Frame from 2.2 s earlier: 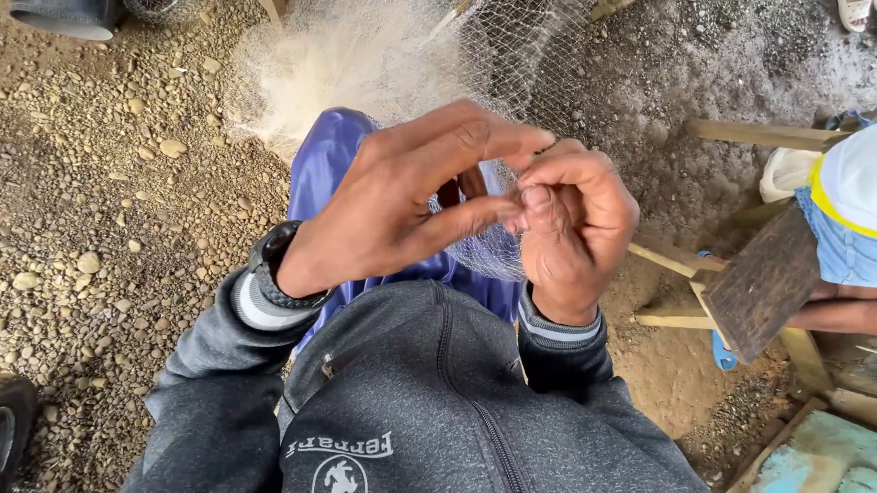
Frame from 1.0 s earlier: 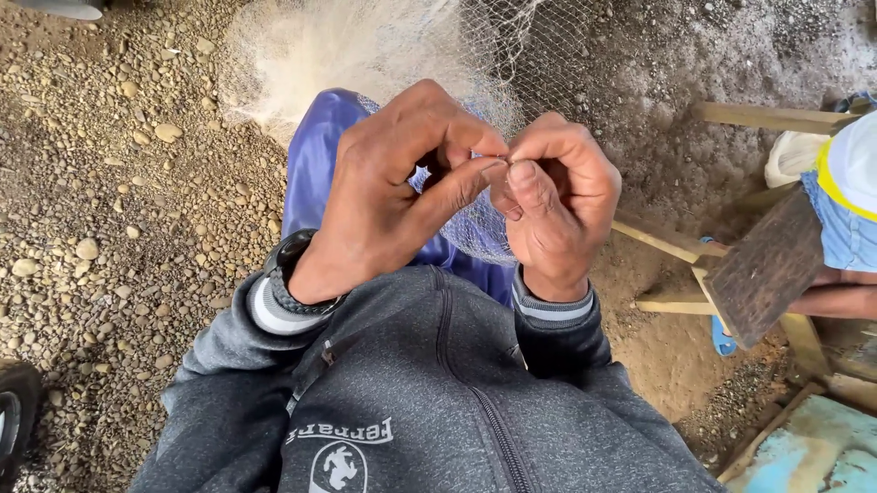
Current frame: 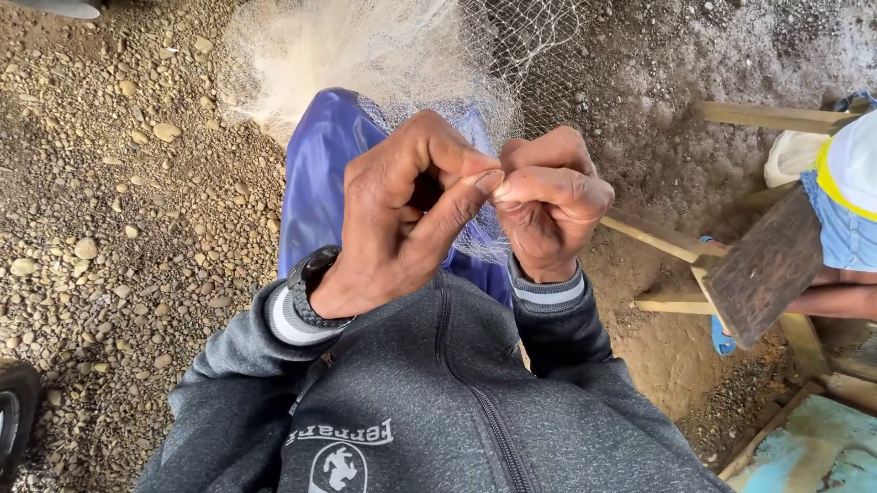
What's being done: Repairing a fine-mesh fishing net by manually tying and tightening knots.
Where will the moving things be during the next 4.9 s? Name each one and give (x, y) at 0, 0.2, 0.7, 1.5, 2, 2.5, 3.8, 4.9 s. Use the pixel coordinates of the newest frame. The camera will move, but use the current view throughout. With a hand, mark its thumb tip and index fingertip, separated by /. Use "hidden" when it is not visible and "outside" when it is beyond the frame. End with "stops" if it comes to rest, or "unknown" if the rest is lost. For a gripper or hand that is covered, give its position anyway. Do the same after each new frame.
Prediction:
white fine-mesh fishing net: (418, 66) (418, 65) (430, 65) (435, 36) (437, 47) (440, 55) (431, 46) (434, 57)
left hand: (492, 175)/(482, 179) (496, 172)/(487, 173) (499, 175)/(486, 184) (441, 97)/(483, 88) (541, 172)/(533, 145) (516, 163)/(512, 166) (523, 199)/(532, 86) (499, 169)/(491, 160)
right hand: (496, 191)/(497, 193) (503, 187)/(508, 175) (555, 128)/(531, 148) (541, 148)/(523, 155) (562, 166)/(545, 161) (526, 197)/(525, 182) (526, 179)/(514, 174) (515, 181)/(516, 174)

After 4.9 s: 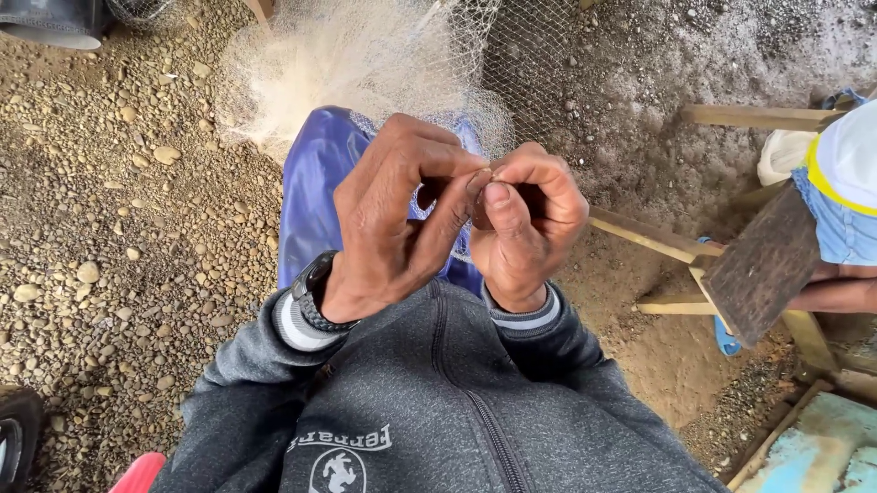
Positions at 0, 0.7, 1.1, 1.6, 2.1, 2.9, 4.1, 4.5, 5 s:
white fine-mesh fishing net: (414, 74) (413, 75) (419, 71) (411, 70) (412, 74) (407, 81) (422, 83) (424, 82) (432, 78)
left hand: (479, 176)/(471, 168) (471, 182)/(467, 180) (447, 159)/(435, 161) (488, 196)/(502, 153) (483, 188)/(475, 177) (474, 190)/(461, 187) (447, 169)/(433, 178) (434, 169)/(419, 177) (472, 226)/(486, 154)
right hand: (498, 187)/(500, 181) (487, 200)/(482, 195) (489, 181)/(485, 173) (504, 187)/(500, 181) (503, 187)/(497, 187) (485, 201)/(487, 204) (534, 161)/(485, 143) (479, 176)/(472, 177) (466, 187)/(462, 194)

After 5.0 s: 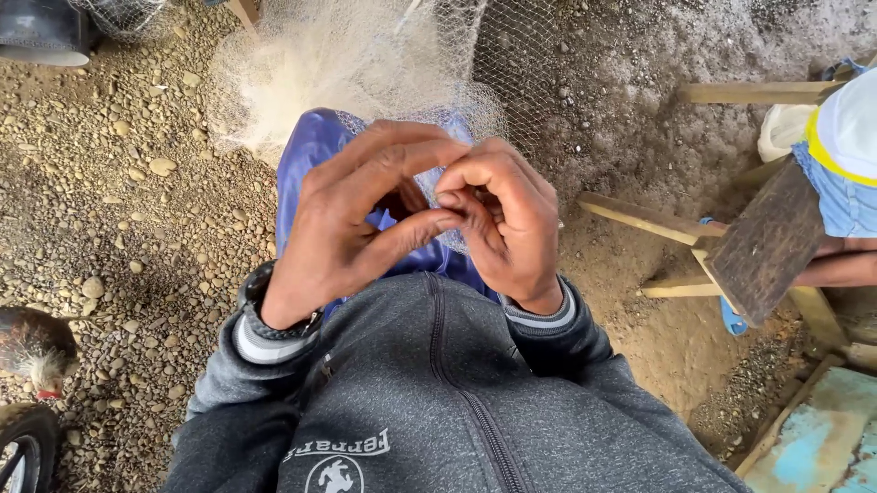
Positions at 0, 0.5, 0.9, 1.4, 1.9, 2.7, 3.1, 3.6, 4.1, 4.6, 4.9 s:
white fine-mesh fishing net: (406, 77) (406, 76) (413, 74) (394, 85) (382, 92) (380, 82) (375, 72) (382, 76) (378, 82) (384, 80) (387, 83)
left hand: (455, 226)/(465, 151) (469, 205)/(472, 166) (456, 191)/(453, 186) (450, 171)/(443, 171) (444, 191)/(437, 191) (407, 161)/(397, 159) (455, 191)/(451, 143) (447, 165)/(441, 162) (446, 175)/(440, 175) (449, 174)/(437, 176) (452, 182)/(447, 183)
right hand: (449, 185)/(446, 193) (474, 182)/(472, 180) (472, 185)/(468, 188) (467, 185)/(470, 180) (454, 197)/(462, 198) (451, 176)/(436, 162) (475, 183)/(470, 182) (468, 184)/(470, 177) (465, 193)/(458, 188) (470, 175)/(466, 169) (503, 133)/(490, 161)

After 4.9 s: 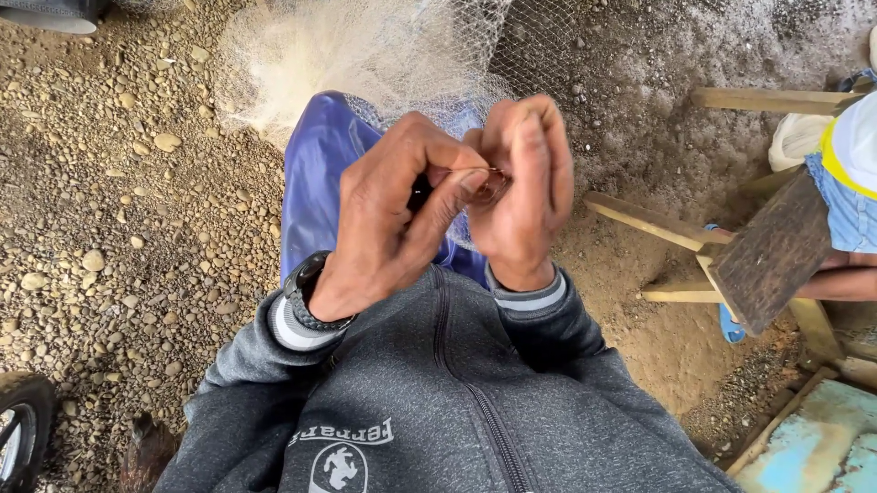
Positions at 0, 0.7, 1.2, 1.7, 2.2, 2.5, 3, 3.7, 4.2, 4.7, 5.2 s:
white fine-mesh fishing net: (415, 67) (419, 68) (408, 68) (406, 53) (414, 56) (408, 59) (405, 63) (419, 65) (423, 49) (438, 81) (399, 72)
left hand: (477, 174)/(470, 174) (479, 179)/(477, 187) (443, 150)/(438, 149) (500, 199)/(509, 105) (471, 157)/(462, 159) (464, 154)/(457, 158) (460, 155)/(450, 164) (437, 127)/(426, 141) (423, 160)/(419, 160) (425, 183)/(421, 162) (438, 165)/(428, 167)
right hand: (531, 125)/(514, 154) (521, 137)/(507, 159) (499, 165)/(476, 143) (488, 166)/(490, 171) (489, 177)/(488, 175) (477, 170)/(482, 159) (483, 174)/(477, 171) (560, 122)/(504, 102) (466, 164)/(458, 160) (439, 169)/(432, 171) (458, 177)/(462, 175)

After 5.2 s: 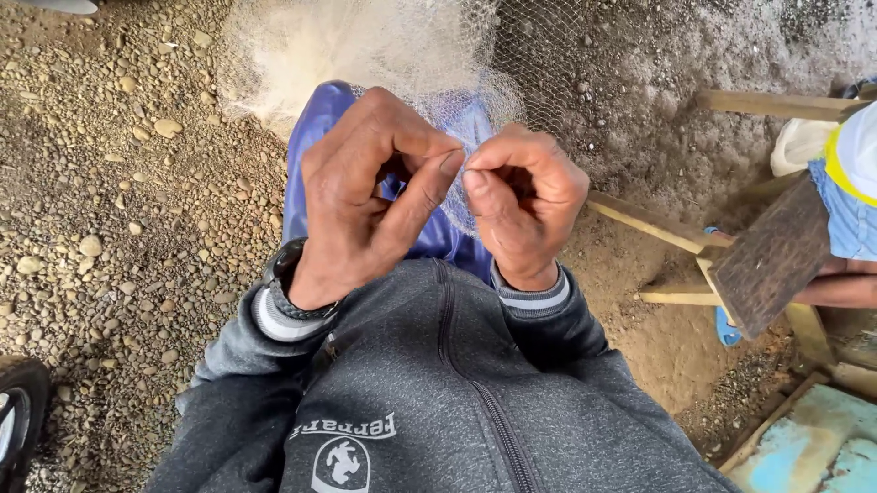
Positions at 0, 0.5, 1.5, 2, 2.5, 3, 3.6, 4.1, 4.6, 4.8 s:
white fine-mesh fishing net: (417, 60) (402, 59) (402, 52) (413, 56) (405, 56) (398, 57) (416, 54) (421, 57) stops
left hand: (455, 156)/(443, 159) (456, 164)/(449, 167) (482, 197)/(486, 124) (468, 164)/(461, 160) (471, 163)/(454, 166) (469, 160)/(461, 168) (469, 151)/(460, 155) (468, 155)/(466, 161) (462, 153)/(452, 158) (464, 155)/(458, 162)
right hand: (472, 170)/(475, 168) (475, 187)/(467, 186) (484, 164)/(482, 163) (485, 170)/(482, 168) (483, 183)/(484, 178) (483, 183)/(477, 175) (481, 164)/(483, 142) (544, 125)/(511, 144) (482, 146)/(478, 146) (488, 146)/(480, 141)

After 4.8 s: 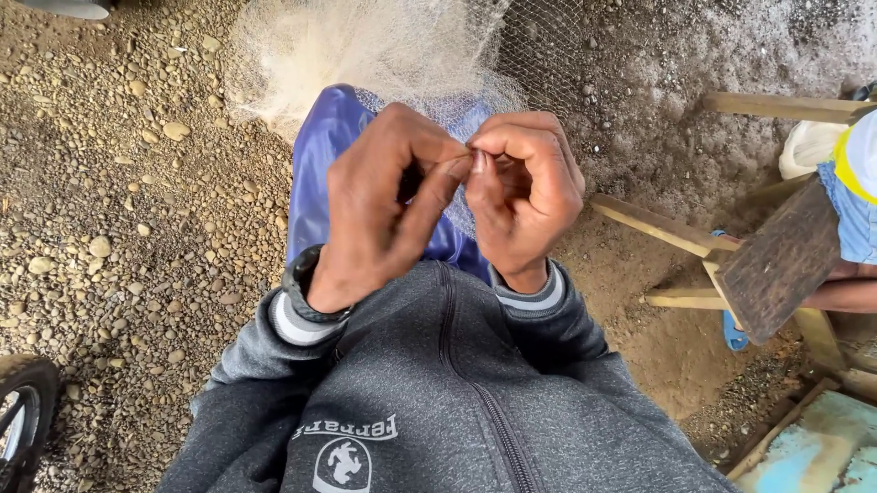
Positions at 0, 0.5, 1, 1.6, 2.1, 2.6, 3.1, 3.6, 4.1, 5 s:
white fine-mesh fishing net: (422, 62) (419, 60) (416, 51) (424, 63) (419, 64) (419, 64) (429, 58) (420, 60) (419, 62) (407, 44)
left hand: (463, 159)/(456, 166) (441, 135)/(439, 139) (442, 148)/(440, 142) (473, 163)/(469, 158) (467, 157)/(465, 158) (470, 161)/(464, 162) (434, 139)/(434, 138) (465, 151)/(457, 160) (467, 168)/(460, 172) (482, 140)/(460, 122)
right hand: (487, 150)/(479, 144) (521, 138)/(478, 132) (500, 155)/(488, 152) (483, 176)/(487, 172) (489, 173)/(486, 172) (488, 180)/(478, 177) (491, 152)/(483, 154) (478, 169)/(478, 164) (484, 186)/(476, 184) (486, 129)/(483, 127)

